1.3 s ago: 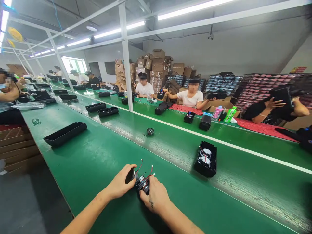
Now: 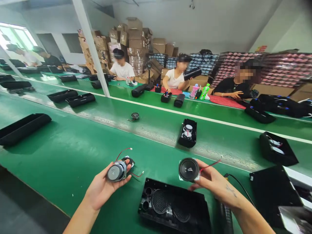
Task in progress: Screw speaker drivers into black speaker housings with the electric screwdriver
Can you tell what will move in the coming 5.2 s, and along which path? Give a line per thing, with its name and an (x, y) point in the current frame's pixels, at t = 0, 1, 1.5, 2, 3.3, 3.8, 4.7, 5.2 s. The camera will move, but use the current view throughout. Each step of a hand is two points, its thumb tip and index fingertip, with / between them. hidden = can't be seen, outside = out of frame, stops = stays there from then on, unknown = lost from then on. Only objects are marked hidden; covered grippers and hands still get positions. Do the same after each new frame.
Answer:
round speaker driver with red wire: (189, 170) (199, 213) (187, 217) (188, 214) (183, 206) stops
round speaker driver with red wire: (117, 172) (139, 195) (162, 209) (162, 201) stops
round speaker driver with dark wire: (135, 116) (135, 116) (135, 116) (135, 116) (135, 116) (135, 116) (149, 142) (150, 146)
black electric screwdriver with yellow bands: (224, 215) (224, 215) (224, 215) (224, 215) (224, 215) (224, 215) (264, 232) outside
left hand: (114, 165)/(122, 159) (134, 184)/(144, 186) (163, 206)/(169, 201) (163, 210)/(172, 196) (156, 207)/(165, 200) (150, 142)/(151, 137) (157, 146)/(158, 139) (164, 169)/(167, 157)
right hand: (191, 175)/(184, 167) (208, 201)/(195, 193) (193, 221)/(187, 195) (193, 222)/(186, 200) (185, 205)/(183, 198) (184, 205)/(180, 195) (254, 222)/(244, 213) unknown

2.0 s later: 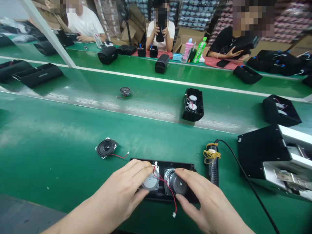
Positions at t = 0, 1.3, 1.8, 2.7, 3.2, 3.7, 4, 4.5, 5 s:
round speaker driver with red wire: (177, 182) (172, 177) (172, 177) (216, 190) stops
round speaker driver with dark wire: (125, 92) (125, 92) (125, 92) (136, 120) (136, 123) (136, 128) stops
black electric screwdriver with yellow bands: (212, 166) (212, 166) (212, 166) (250, 190) (282, 204) outside (276, 201) outside hidden
left hand: (150, 187)/(160, 173) (145, 182)/(153, 175) (132, 119)/(134, 112) (144, 122)/(145, 114) (150, 146)/(154, 133) (169, 183)/(173, 169) (168, 183)/(173, 175) (171, 204)/(180, 174) (181, 190)/(197, 183)
right hand: (181, 191)/(175, 173) (174, 179)/(172, 171) (172, 180)/(169, 168) (242, 183)/(232, 175) unknown

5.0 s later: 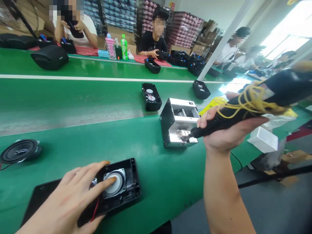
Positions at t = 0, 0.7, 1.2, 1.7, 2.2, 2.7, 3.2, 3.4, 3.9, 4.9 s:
black electric screwdriver with yellow bands: (249, 104) (241, 104) (238, 110) (202, 116) (171, 121) (164, 118) (160, 124) (161, 130) (246, 122) (235, 112)
left hand: (101, 198)/(117, 179) (126, 193)/(138, 174) (126, 199)/(138, 173) (125, 200)/(138, 174) (120, 198)/(138, 173) (121, 196)/(138, 171) (122, 197)/(139, 171) (122, 197)/(138, 171) (132, 196)/(141, 175) (129, 194)/(142, 174)
right hand: (284, 109)/(220, 109) (274, 105)/(219, 99) (279, 110)/(216, 108) unknown

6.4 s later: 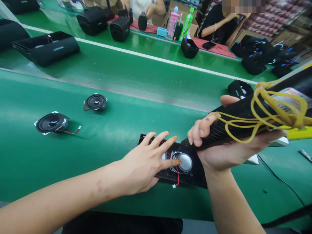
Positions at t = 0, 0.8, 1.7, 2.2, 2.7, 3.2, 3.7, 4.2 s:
black electric screwdriver with yellow bands: (256, 114) (253, 117) hidden hidden hidden outside outside hidden
left hand: (156, 178)/(181, 159) (158, 176)/(181, 159) (154, 157)/(162, 147) (153, 161)/(159, 150) (153, 160)/(158, 150) (155, 161)/(158, 150) (155, 160)/(159, 149) (152, 159)/(160, 149)
right hand: (306, 120)/(224, 99) (280, 138)/(205, 115) unknown

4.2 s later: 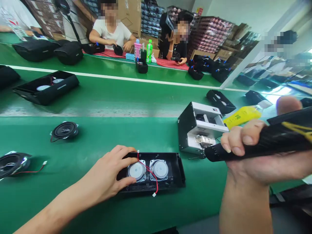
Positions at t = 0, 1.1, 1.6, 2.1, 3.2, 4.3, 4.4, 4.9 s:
black electric screwdriver with yellow bands: (273, 138) (169, 114) (172, 115) (171, 115) (157, 128) (300, 121) (294, 118) (296, 124)
left hand: (133, 174)/(138, 163) (134, 178)/(138, 162) (135, 177)/(138, 161) (135, 178)/(139, 162) (133, 176)/(140, 164) (131, 182)/(140, 169) (131, 182)/(140, 170) (124, 184)/(136, 170)
right hand: outside/(279, 98) (181, 121)/(151, 115) (182, 120)/(156, 125) (180, 116)/(152, 114) (168, 138)/(142, 137) outside/(266, 116) outside/(258, 115) outside/(260, 112)

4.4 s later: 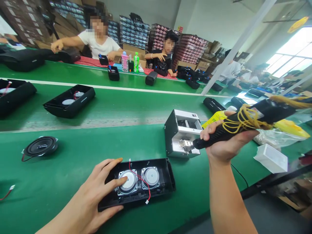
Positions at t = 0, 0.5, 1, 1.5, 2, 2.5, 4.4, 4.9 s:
black electric screwdriver with yellow bands: (241, 122) (241, 127) (150, 139) (123, 131) (124, 134) (121, 136) hidden (259, 123)
left hand: (117, 195)/(126, 181) (110, 199)/(123, 181) (117, 205)/(124, 185) (120, 207)/(125, 183) (129, 193)/(120, 162) (129, 192)/(120, 169) unknown
right hand: (271, 128)/(221, 120) (274, 135)/(221, 118) (168, 114)/(139, 101) (127, 133)/(113, 121) (128, 135)/(117, 122) (120, 129)/(113, 123) unknown

